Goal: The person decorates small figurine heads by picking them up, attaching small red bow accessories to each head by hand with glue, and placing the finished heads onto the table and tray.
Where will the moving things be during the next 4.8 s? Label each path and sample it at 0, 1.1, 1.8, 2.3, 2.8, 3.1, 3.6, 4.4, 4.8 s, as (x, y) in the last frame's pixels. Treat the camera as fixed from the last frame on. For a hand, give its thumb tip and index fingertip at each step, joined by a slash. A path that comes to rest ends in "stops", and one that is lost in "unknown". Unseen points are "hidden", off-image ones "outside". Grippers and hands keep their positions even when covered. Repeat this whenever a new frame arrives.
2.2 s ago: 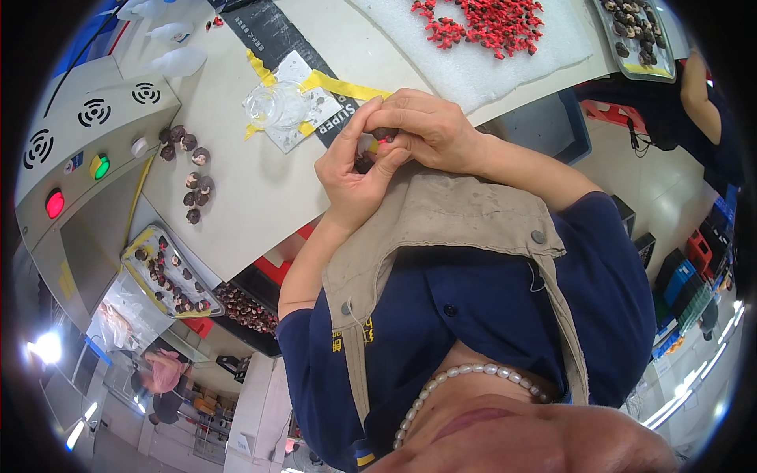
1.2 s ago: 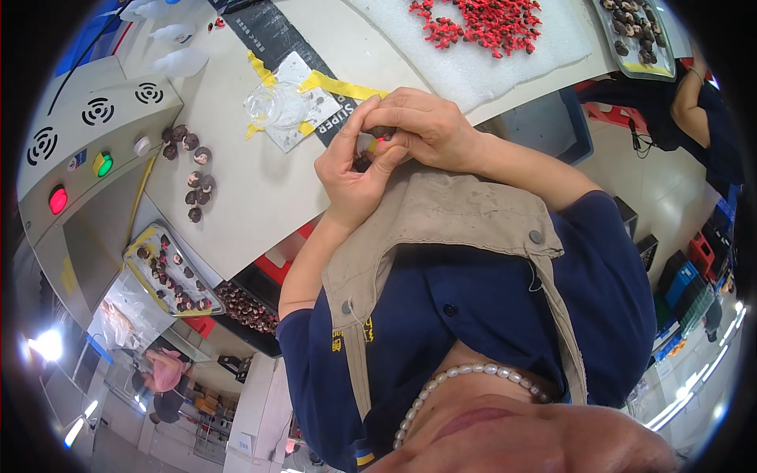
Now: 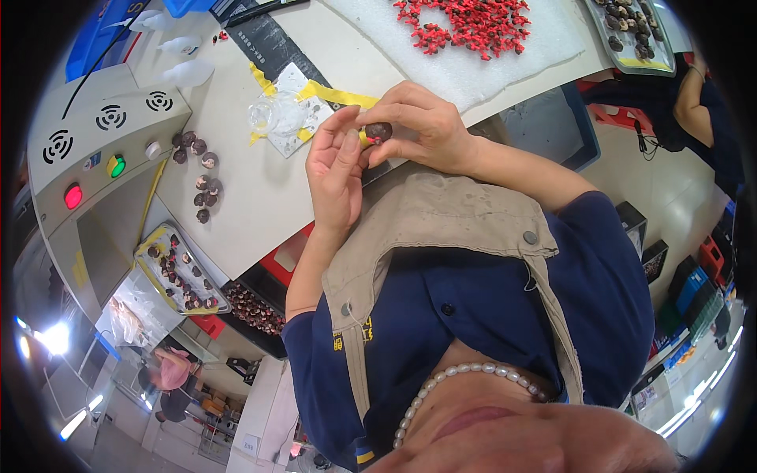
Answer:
brown-haired figurine head: (378, 131) (177, 266) hidden hidden hidden hidden hidden hidden hidden
brown-haired figurine head: (199, 147) (199, 147) (184, 147) (251, 149) (291, 164) (292, 164) (299, 159) (307, 138) (309, 137)
small red bow: hidden hidden hidden (365, 58) (295, 100) (271, 100) (262, 108) (306, 146) (307, 136)
left hand: (351, 134)/(352, 106) (179, 260)/(173, 265) (198, 147)/(187, 137) (262, 153)/(242, 136) (292, 170)/(282, 149) (291, 173)/(284, 151) (298, 167)/(291, 142) (305, 147)/(299, 120) (310, 147)/(296, 120)
right hand: (376, 157)/(365, 119) (416, 23)/(422, 13) (409, 28)/(407, 19) (369, 59)/(364, 48) (296, 95)/(298, 87) (272, 96)/(280, 86) (267, 100)/(269, 94) (304, 134)/(314, 123) (304, 125)/(320, 114)

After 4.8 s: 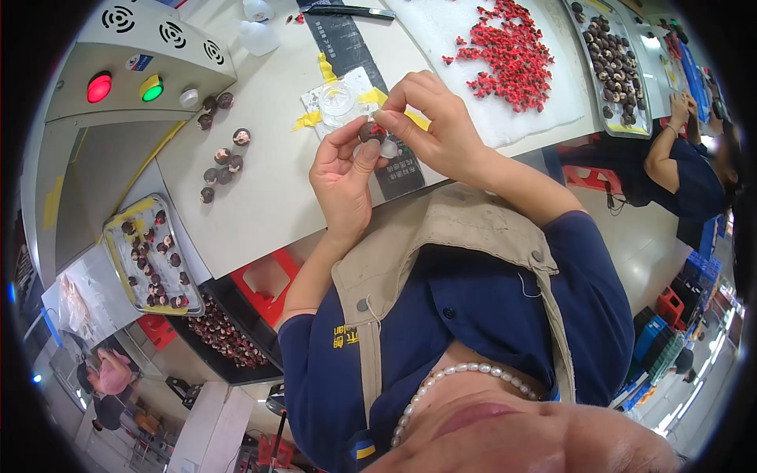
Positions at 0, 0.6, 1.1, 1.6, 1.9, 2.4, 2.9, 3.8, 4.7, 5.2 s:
brown-haired figurine head: (371, 134) (371, 136) (380, 141) (315, 149) (142, 244) hidden hidden hidden hidden hidden
brown-haired figurine head: (205, 121) (205, 121) (205, 121) (205, 121) (205, 121) (205, 121) (222, 154) (346, 160) (364, 136) (378, 129)
small red bow: hidden hidden hidden hidden hidden hidden (422, 55) (338, 93) (367, 132) (384, 125)
left hand: (372, 143)/(359, 117) (368, 146)/(357, 122) (362, 132)/(393, 119) (315, 150)/(325, 124) (157, 230)/(152, 224) (185, 152)/(171, 145) (240, 152)/(226, 139) (342, 167)/(338, 142) (366, 145)/(357, 115) (379, 139)/(367, 113)
right hand: (381, 119)/(394, 115) (372, 134)/(387, 131) (382, 156)/(383, 123) (454, 96)/(456, 90) (449, 69)/(448, 61) (454, 45)/(455, 41) (426, 55)/(429, 49) (342, 83)/(348, 81) (374, 121)/(384, 115) (390, 117)/(402, 114)

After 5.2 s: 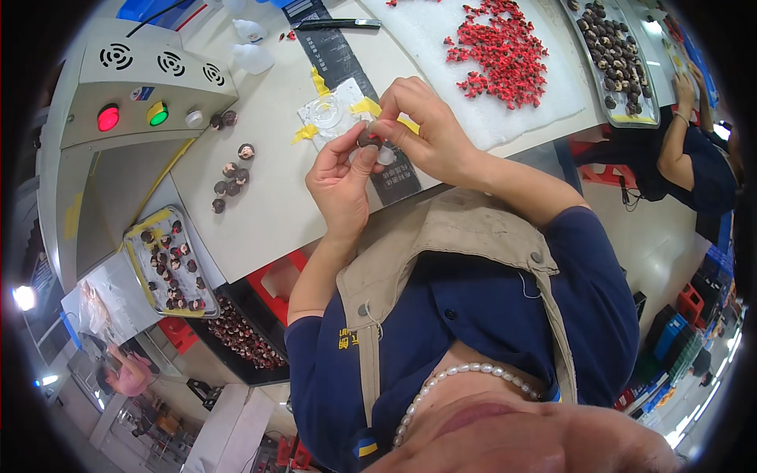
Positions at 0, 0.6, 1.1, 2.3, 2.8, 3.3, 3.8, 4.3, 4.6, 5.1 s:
brown-haired figurine head: (369, 138) (366, 136) (386, 141) (387, 145) (382, 153) (365, 155) (218, 207) hidden hidden hidden
brown-haired figurine head: (216, 122) (216, 122) (216, 122) (216, 122) (216, 122) (216, 122) (216, 122) (216, 122) (233, 131) (271, 153)
small red bow: (373, 135) hidden hidden (385, 152) (384, 162) (366, 164) (221, 213) hidden hidden hidden
left hand: (370, 148)/(358, 123) (364, 142)/(360, 119) (364, 134)/(397, 119) (402, 155)/(390, 125) (402, 166)/(389, 138) (383, 165)/(366, 138) (230, 199)/(212, 191) (169, 213)/(160, 212) (235, 122)/(231, 107) (268, 162)/(258, 141)
right hand: (378, 126)/(390, 123) (373, 133)/(384, 126) (385, 159)/(387, 127) (417, 110)/(413, 104) (384, 3)/(383, 2) (363, 39)/(356, 33) (389, 29)/(389, 21) (452, 12)/(451, 4) (467, 59)/(463, 52) (449, 34)/(451, 30)

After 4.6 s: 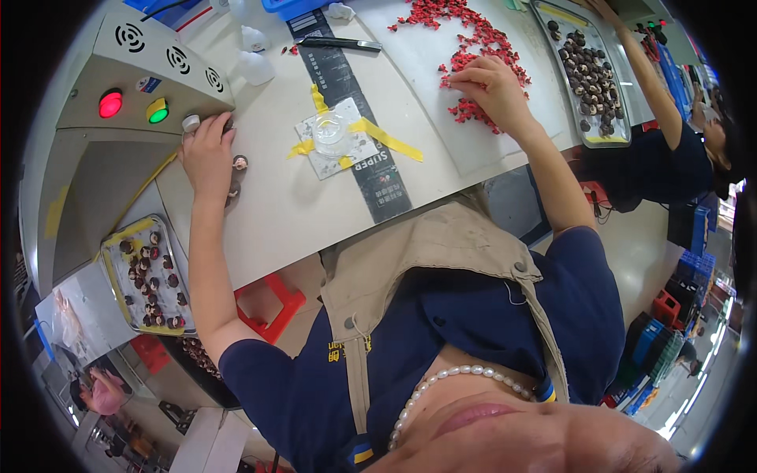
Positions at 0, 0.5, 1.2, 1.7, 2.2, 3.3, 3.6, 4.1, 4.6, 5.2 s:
brown-haired figurine head: (230, 141) (271, 164) (336, 174) (334, 184) (335, 184) (356, 161) (358, 158) (357, 156) (382, 160) (158, 242)
small red bow: hidden (434, 55) (386, 134) (348, 122) (333, 120) (361, 156) (363, 154) (354, 155) hidden hidden
left hand: (228, 132)/(226, 116) (267, 173)/(258, 152) (338, 182)/(336, 156) (336, 188)/(335, 162) (334, 188)/(336, 164) (355, 168)/(348, 143) (361, 168)/(349, 142) (344, 158)/(358, 138) (363, 156)/(384, 139) (155, 248)/(151, 241)
right hand: (459, 86)/(455, 79) (444, 62)/(446, 57) (389, 130)/(383, 121) (347, 117)/(349, 112) (338, 112)/(343, 106) (367, 149)/(377, 144) (368, 145)/(381, 147) (360, 167)/(367, 149) (385, 175)/(389, 134) (443, 72)/(442, 71)

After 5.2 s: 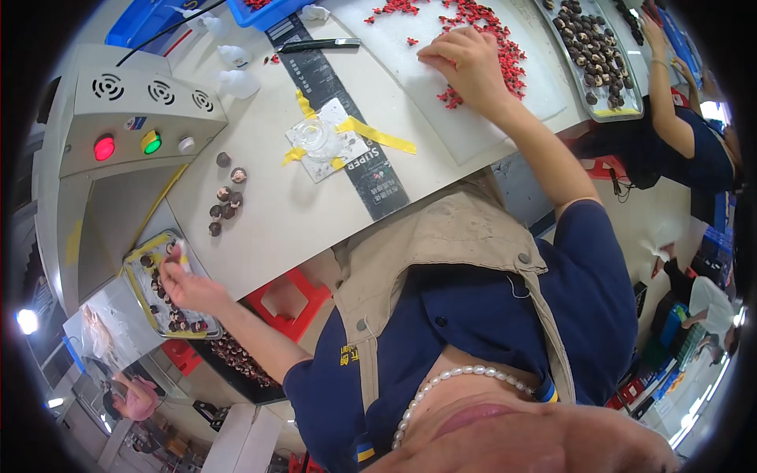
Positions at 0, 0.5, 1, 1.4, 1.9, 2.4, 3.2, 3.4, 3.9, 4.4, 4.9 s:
brown-haired figurine head: (224, 160) (224, 160) (254, 161) (333, 175) (330, 170) (341, 158) (341, 162) (344, 163) (349, 162) (361, 155) (372, 163)
small red bow: hidden hidden (378, 65) (321, 119) (315, 126) (347, 160) (344, 160) (341, 161) (352, 160) (355, 157) hidden
left hand: (169, 264)/(165, 256) (199, 193)/(185, 185) (247, 172)/(244, 147) (328, 180)/(327, 156) (320, 178)/(322, 154) (334, 166)/(330, 142) (333, 171)/(329, 146) (335, 173)/(329, 147) (351, 172)/(338, 148) (338, 157)/(366, 133) (348, 169)/(377, 146)
right hand: (430, 57)/(428, 56) (414, 25)/(417, 22) (382, 64)/(383, 56) (324, 114)/(329, 108) (321, 120)/(328, 116) (343, 150)/(356, 146) (346, 151)/(360, 147) (344, 155)/(357, 150) (358, 159)/(369, 155) (364, 168)/(361, 140) (378, 182)/(367, 128)

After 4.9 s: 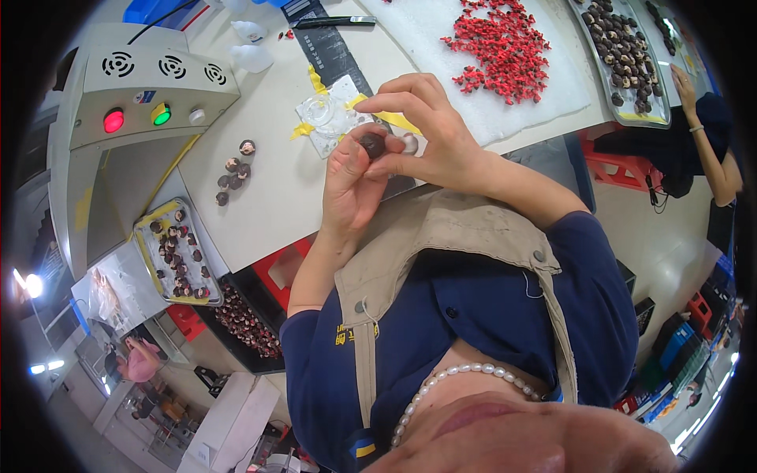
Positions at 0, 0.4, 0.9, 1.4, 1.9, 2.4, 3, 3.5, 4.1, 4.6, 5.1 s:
brown-haired figurine head: (373, 143) (247, 176) (171, 231) hidden hidden hidden hidden hidden hidden hidden hidden
brown-haired figurine head: (247, 148) (247, 148) (247, 148) (250, 145) (317, 157) (326, 164) (332, 152) (341, 146) (341, 137) (355, 145) (310, 145)
small red bow: hidden hidden hidden (378, 73) (332, 96) (326, 99) (311, 105) (339, 142) (341, 135) hidden hidden
left hand: (347, 148)/(380, 127) (230, 193)/(237, 168) (176, 220)/(164, 222) (261, 149)/(251, 130) (307, 164)/(311, 147) (317, 166)/(322, 146) (324, 160)/(329, 134) (332, 152)/(334, 129) (327, 137)/(347, 117) (338, 145)/(365, 124) (292, 151)/(309, 128)
right hand: (378, 163)/(366, 108) (444, 90)/(448, 83) (451, 41)/(455, 34) (385, 75)/(384, 65) (333, 90)/(340, 86) (331, 93)/(337, 91) (320, 99)/(327, 96) (344, 133)/(353, 128) (344, 145)/(342, 127) (361, 164)/(346, 121) (468, 93)/(470, 82)

